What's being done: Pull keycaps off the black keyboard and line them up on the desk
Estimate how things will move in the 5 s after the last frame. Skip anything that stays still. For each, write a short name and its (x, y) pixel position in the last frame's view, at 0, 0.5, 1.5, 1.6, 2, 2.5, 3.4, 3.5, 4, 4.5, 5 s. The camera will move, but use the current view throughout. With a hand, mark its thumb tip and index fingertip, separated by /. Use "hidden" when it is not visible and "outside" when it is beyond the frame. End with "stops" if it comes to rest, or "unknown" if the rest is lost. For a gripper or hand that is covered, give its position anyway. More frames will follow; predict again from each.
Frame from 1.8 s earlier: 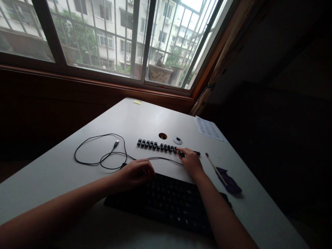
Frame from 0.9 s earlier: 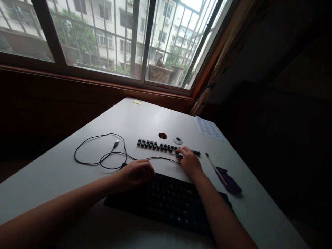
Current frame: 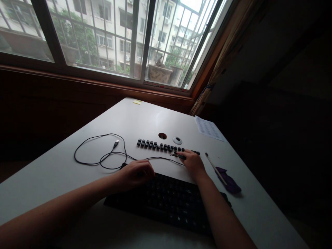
wire keycap puller with black handle: (181, 156) (179, 157) (197, 143) (209, 142) (192, 169) (179, 179) (181, 179) (181, 181) (184, 176) (175, 179) (171, 185)
black keycap: hidden hidden hidden hidden hidden hidden hidden hidden (169, 184) (159, 179) (158, 184)
left hand: (152, 178)/(155, 178) (152, 179)/(154, 178) (152, 178)/(154, 178) (152, 181)/(156, 180) (153, 199)/(164, 191) (153, 198)/(165, 191) (152, 202)/(171, 196) (153, 203)/(172, 197) (154, 200)/(168, 192) (157, 187)/(164, 176) (156, 188)/(158, 182)
right hand: (181, 158)/(176, 153) (179, 157)/(175, 150) (192, 144)/(194, 144) (203, 142)/(202, 144) (186, 168)/(185, 173) (173, 181)/(173, 183) (174, 180)/(175, 184) (176, 180)/(176, 183) (176, 176)/(177, 179) (169, 181)/(165, 179) (166, 189)/(163, 182)

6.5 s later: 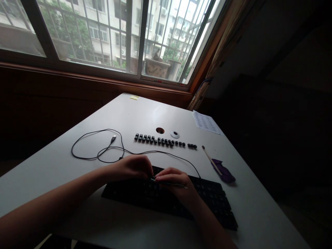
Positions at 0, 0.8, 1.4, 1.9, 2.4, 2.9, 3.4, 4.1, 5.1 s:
wire keycap puller with black handle: (166, 182) (173, 179) (166, 188) (159, 195) (190, 155) (186, 151) (182, 148) (182, 150) (200, 147)
black keycap: (151, 178) (150, 170) (151, 176) (152, 179) (181, 152) (177, 147) stops
left hand: (148, 180)/(153, 173) (147, 172)/(152, 159) (148, 180)/(156, 164) (149, 182)/(158, 165) (146, 172)/(156, 170) (144, 175)/(155, 175) (144, 176)/(154, 177) (143, 176)/(153, 178) (141, 178)/(153, 181)
right hand: (161, 187)/(158, 181) (168, 182)/(164, 183) (157, 183)/(152, 175) (156, 183)/(153, 179) (182, 154)/(182, 152) (178, 149)/(177, 147) (179, 148)/(177, 144) (179, 148)/(175, 145) (201, 139)/(201, 142)

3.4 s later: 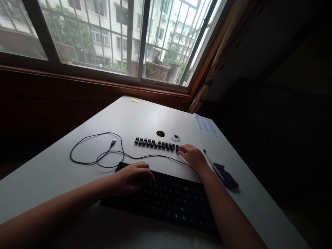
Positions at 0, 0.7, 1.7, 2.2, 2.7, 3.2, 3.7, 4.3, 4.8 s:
wire keycap puller with black handle: (184, 152) (183, 154) (202, 152) (196, 168) (179, 177) (180, 177) (185, 171) (173, 183) (169, 186)
black keycap: hidden hidden hidden hidden hidden hidden (171, 182) (157, 184) (152, 179)
left hand: (144, 182)/(155, 183) (143, 182)/(154, 185) (141, 184)/(153, 187) (151, 200)/(165, 190) (152, 200)/(166, 190) (151, 199)/(167, 190) (152, 197)/(165, 187) (153, 188)/(156, 182) (152, 182)/(149, 179)
right hand: (180, 152)/(178, 148) (180, 152)/(176, 149) (203, 143)/(203, 147) (199, 165)/(199, 168) (177, 180)/(180, 183) (175, 180)/(174, 182) (177, 176)/(177, 177) (161, 185)/(161, 182) (165, 184)/(157, 187)

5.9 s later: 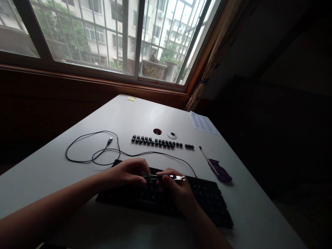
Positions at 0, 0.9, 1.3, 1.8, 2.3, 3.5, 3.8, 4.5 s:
wire keycap puller with black handle: (163, 177) (162, 178) (162, 177) (162, 178) (162, 177) (167, 191) (162, 192) (167, 192)
black keycap: (145, 176) (145, 178) (146, 178) (146, 178) (146, 178) (148, 183) (148, 184) (150, 179)
left hand: (146, 184)/(149, 175) (144, 177)/(150, 178) (143, 180)/(151, 176) (146, 182)/(150, 176) (147, 180)/(151, 177) (145, 182)/(152, 162) (149, 188)/(154, 164) (149, 181)/(153, 178)
right hand: (163, 177)/(158, 176) (165, 176)/(159, 175) (164, 175)/(159, 174) (161, 178)/(156, 177) (163, 176)/(159, 176) (154, 186)/(151, 178) (151, 188)/(147, 181) (155, 185)/(152, 178)

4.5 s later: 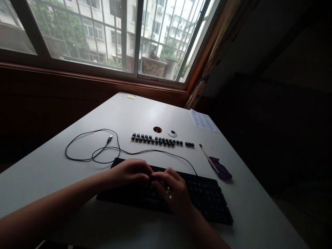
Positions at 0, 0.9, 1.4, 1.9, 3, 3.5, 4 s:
wire keycap puller with black handle: (168, 190) (168, 190) (169, 190) (168, 190) (168, 191) (191, 163) (186, 151)
black keycap: (151, 177) (151, 177) (152, 176) (152, 176) (152, 177) (178, 156) (178, 147)
left hand: (150, 179)/(153, 176) (149, 180)/(153, 177) (149, 177)/(153, 176) (149, 177)/(153, 175) (149, 180)/(149, 177) (150, 184)/(154, 177) (149, 187)/(153, 184)
right hand: (156, 183)/(152, 176) (154, 183)/(154, 175) (157, 181)/(154, 172) (157, 181)/(153, 173) (156, 181)/(152, 174) (182, 160)/(179, 155) (181, 149)/(178, 146)

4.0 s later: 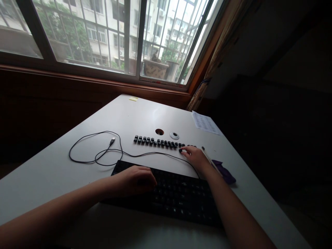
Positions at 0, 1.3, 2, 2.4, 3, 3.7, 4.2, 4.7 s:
right hand: (184, 152)/(180, 149) (185, 152)/(179, 147) (182, 152)/(179, 147) (182, 153)/(181, 152) (182, 152)/(184, 153) stops

